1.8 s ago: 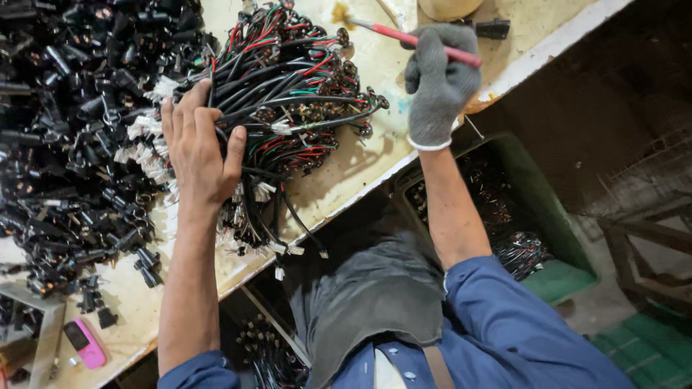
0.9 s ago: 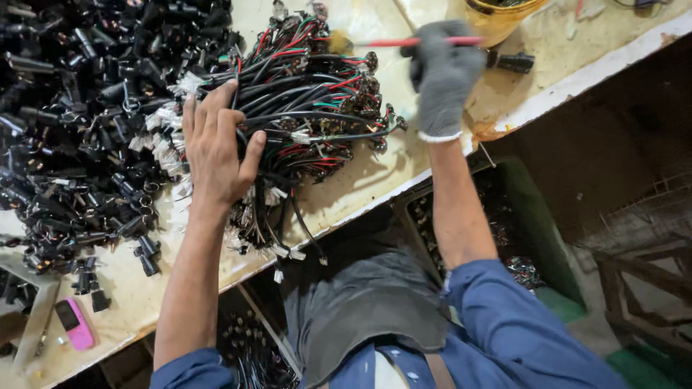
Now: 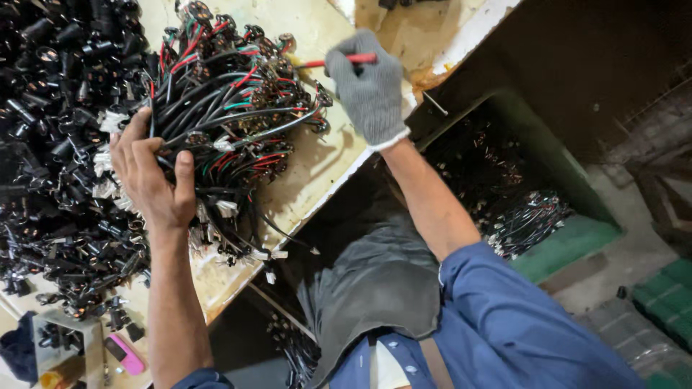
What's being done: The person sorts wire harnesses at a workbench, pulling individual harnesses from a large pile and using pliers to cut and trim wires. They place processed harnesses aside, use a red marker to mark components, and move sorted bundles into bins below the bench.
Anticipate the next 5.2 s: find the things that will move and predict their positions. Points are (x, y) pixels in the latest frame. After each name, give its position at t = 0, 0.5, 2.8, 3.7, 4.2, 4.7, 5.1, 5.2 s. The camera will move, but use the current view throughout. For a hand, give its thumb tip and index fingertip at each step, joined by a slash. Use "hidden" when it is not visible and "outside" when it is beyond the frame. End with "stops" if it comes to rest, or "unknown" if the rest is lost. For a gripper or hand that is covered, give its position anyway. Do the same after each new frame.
red-handled brush: (330, 62) (366, 101) (368, 142) hidden hidden outside stops
large bundle of wire harnesses: (216, 119) (216, 119) (216, 119) (216, 119) (223, 139) stops
right hand: (339, 44)/(345, 53) (384, 87)/(382, 97) (376, 138)/(379, 140) unknown

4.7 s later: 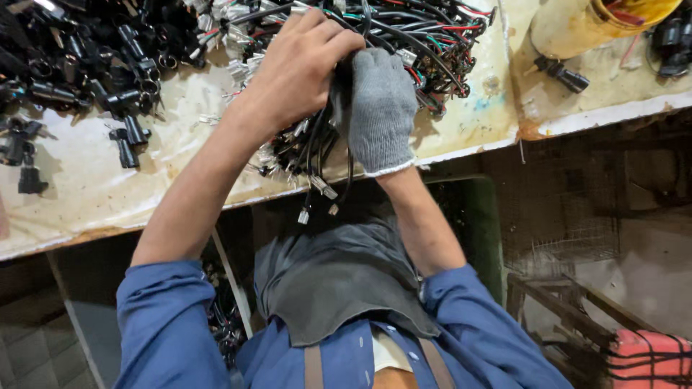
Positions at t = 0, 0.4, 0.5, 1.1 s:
left hand: (326, 71)/(353, 50) (347, 94)/(375, 62) (352, 95)/(380, 72) (373, 49)/(370, 45)
right hand: (347, 84)/(355, 66) (361, 93)/(371, 81) (355, 103)/(372, 87) (362, 103)/(386, 91)

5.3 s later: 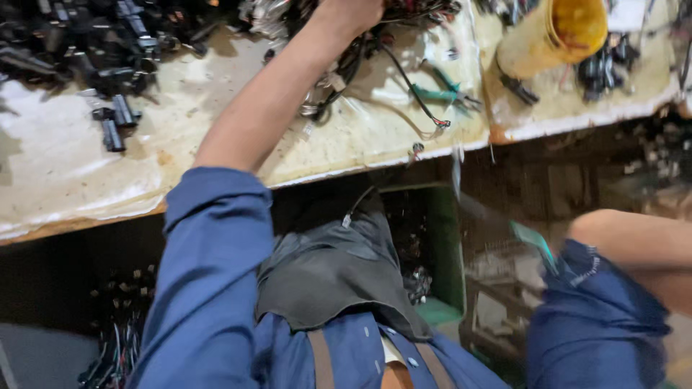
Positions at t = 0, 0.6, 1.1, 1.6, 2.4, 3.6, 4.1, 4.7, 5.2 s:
black wire harness with round contact plate: hidden hidden hidden hidden (355, 170) (372, 180) (337, 225) (369, 218) (361, 209)
black wire harness with white connector: (362, 200) (381, 206) (388, 184) (403, 132) (325, 184) (327, 193) (274, 200) (295, 220) (283, 220)

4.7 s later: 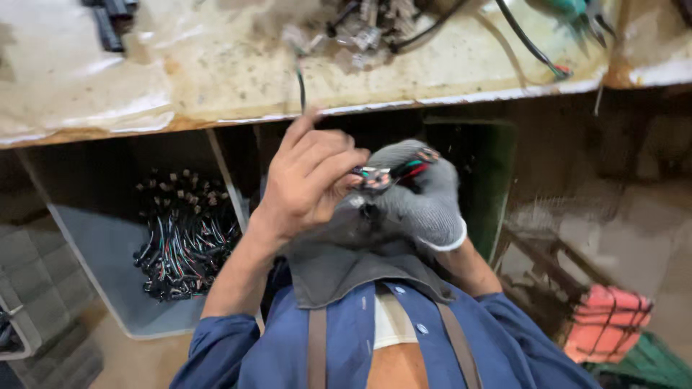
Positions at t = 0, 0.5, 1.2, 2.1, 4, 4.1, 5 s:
black wire harness with round contact plate: (411, 169) (402, 153) (411, 193) (432, 192) (403, 60) (399, 65) (395, 57)
black wire harness with white connector: (319, 160) (305, 156) (290, 168) (349, 183) (370, 60) (364, 64) (357, 57)
left hand: (361, 175)/(360, 154) (357, 165)/(352, 147) (344, 170)/(359, 156) (380, 194)/(383, 180) (414, 71)/(422, 60) (408, 74)/(420, 57) (403, 70)/(418, 53)
right hand: (374, 190)/(377, 170) (389, 159)/(373, 158) (387, 168)/(398, 150) (399, 178)/(403, 166) unknown

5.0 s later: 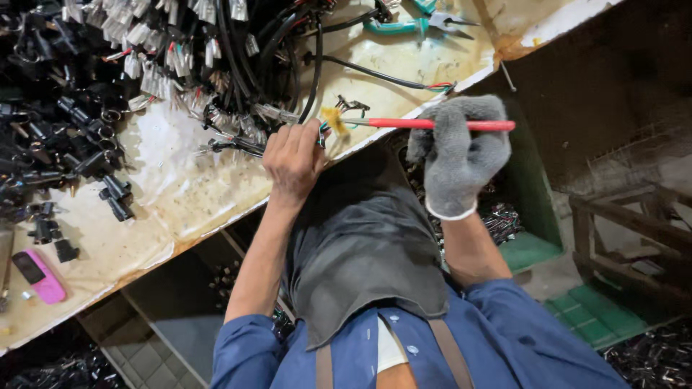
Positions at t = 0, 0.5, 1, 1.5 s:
red-handled brush: (416, 123) (383, 146) (382, 12) outside
left hand: (317, 136)/(316, 121) (320, 127)/(313, 118) (339, 136)/(333, 94) outside
right hand: (467, 100)/(462, 110) (422, 124)/(424, 131) (393, 11)/(399, 12) outside

